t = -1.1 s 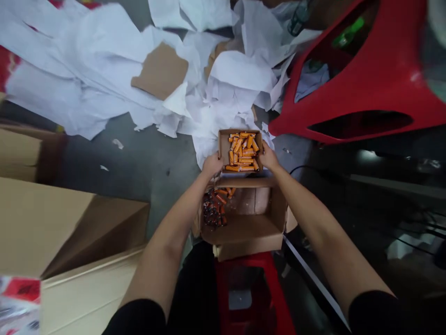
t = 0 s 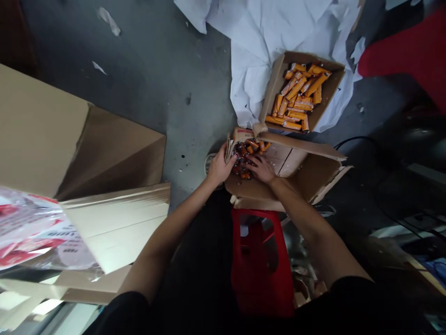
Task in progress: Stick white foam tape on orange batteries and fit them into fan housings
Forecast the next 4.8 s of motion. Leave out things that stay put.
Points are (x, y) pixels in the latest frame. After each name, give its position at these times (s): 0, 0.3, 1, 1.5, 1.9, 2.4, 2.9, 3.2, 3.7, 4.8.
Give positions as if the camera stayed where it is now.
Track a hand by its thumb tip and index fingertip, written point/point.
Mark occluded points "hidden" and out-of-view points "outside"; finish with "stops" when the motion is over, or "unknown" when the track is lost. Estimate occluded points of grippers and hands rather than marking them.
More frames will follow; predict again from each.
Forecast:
large torn cardboard box: (286, 169) (286, 170) (286, 168) (288, 166) (289, 161) (306, 160) (309, 160) (306, 158) (299, 162) (305, 158)
handful of orange batteries: hidden hidden hidden hidden hidden hidden (259, 163) (291, 178) (311, 83) hidden
left hand: (235, 155)/(227, 142) (235, 155)/(227, 142) (233, 155)/(226, 142) (232, 154)/(224, 143) (222, 154)/(216, 152) (241, 161)/(235, 150) stops
right hand: (247, 170)/(240, 164) (231, 172)/(227, 160) (230, 170)/(225, 161) (231, 168)/(223, 161) (236, 170)/(229, 166) (249, 169)/(244, 163) (260, 164)/(258, 160) (294, 172)/(291, 171) (321, 100)/(331, 75) (248, 151)/(261, 142)

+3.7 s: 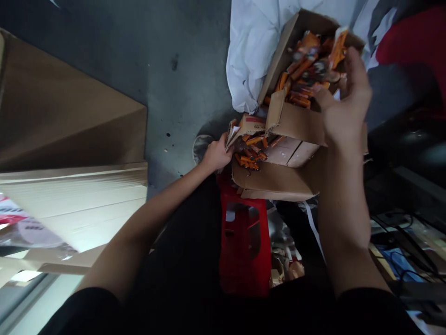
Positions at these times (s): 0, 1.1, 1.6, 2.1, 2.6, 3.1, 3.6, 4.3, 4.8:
right hand: (331, 81)/(348, 50) (240, 137)/(256, 128) (242, 141)/(243, 135) (250, 160)/(244, 143) (254, 167)/(239, 157) (243, 166)/(237, 155) (236, 165)/(233, 154) (231, 159)/(230, 151) (232, 157)/(231, 152)

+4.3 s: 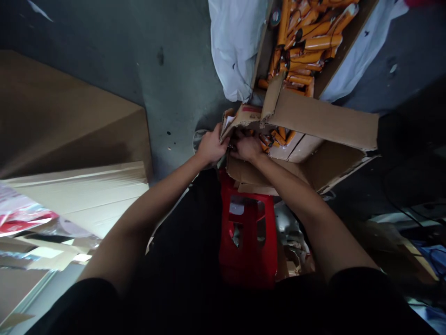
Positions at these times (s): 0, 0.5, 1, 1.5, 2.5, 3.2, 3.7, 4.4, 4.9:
large torn cardboard box: (300, 144) (304, 145) (300, 145) (284, 151) (296, 151) (296, 150) (294, 149) (295, 147) (297, 146)
handful of orange batteries: hidden hidden (245, 153) (378, 96) hidden hidden hidden hidden hidden
right hand: (232, 151)/(232, 144) (233, 149)/(233, 144) (238, 149)/(239, 148) (431, 31)/(401, 28) (274, 148)/(273, 137) (273, 143)/(273, 131) (276, 168)/(275, 161) (257, 162)/(253, 143) (240, 153)/(243, 141)

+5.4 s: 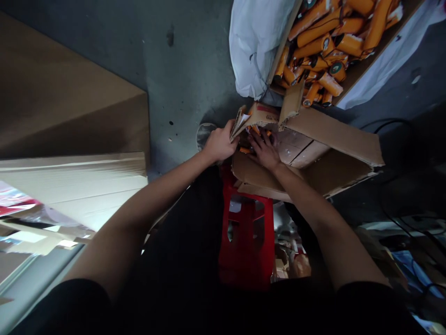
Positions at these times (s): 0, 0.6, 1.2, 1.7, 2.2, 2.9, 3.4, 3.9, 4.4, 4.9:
large torn cardboard box: (305, 151) (301, 152) (306, 151) (300, 155) (299, 156) (304, 150) (298, 154) (325, 135) outside hidden
handful of orange batteries: hidden hidden (264, 135) (301, 164) (361, 23) hidden hidden hidden hidden hidden
handful of orange batteries: hidden hidden hidden hidden hidden (272, 145) (341, 123) hidden hidden hidden
left hand: (236, 138)/(235, 122) (235, 138)/(233, 123) (236, 138)/(234, 124) (237, 138)/(235, 123) (236, 138)/(235, 123) (236, 139)/(234, 124) (235, 139)/(234, 124) (184, 87)/(180, 83) (66, 13)/(113, 12) (281, 58)/(277, 55)
right hand: (249, 153)/(245, 137) (245, 149)/(246, 135) (256, 142)/(261, 131) (298, 155)/(306, 147) (310, 127)/(314, 115) (269, 151)/(272, 139) (327, 140)/(333, 113) outside (371, 94)/(378, 83) (337, 86)/(333, 81)

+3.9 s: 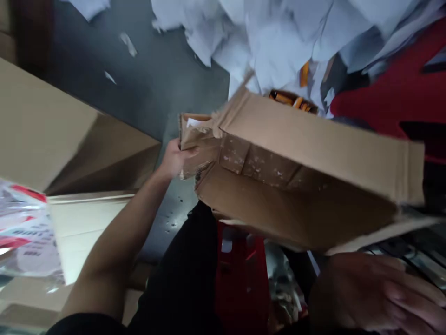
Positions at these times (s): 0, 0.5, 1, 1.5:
small cardboard tray of orange batteries: (293, 100) (293, 100) (286, 126) outside
large torn cardboard box: (293, 172) (93, 10) outside outside
left hand: (201, 145)/(197, 140) (148, 114)/(169, 111) (258, 128)/(256, 125) outside
right hand: (376, 262)/(411, 253) (311, 150)/(314, 143) (294, 143)/(292, 139) outside

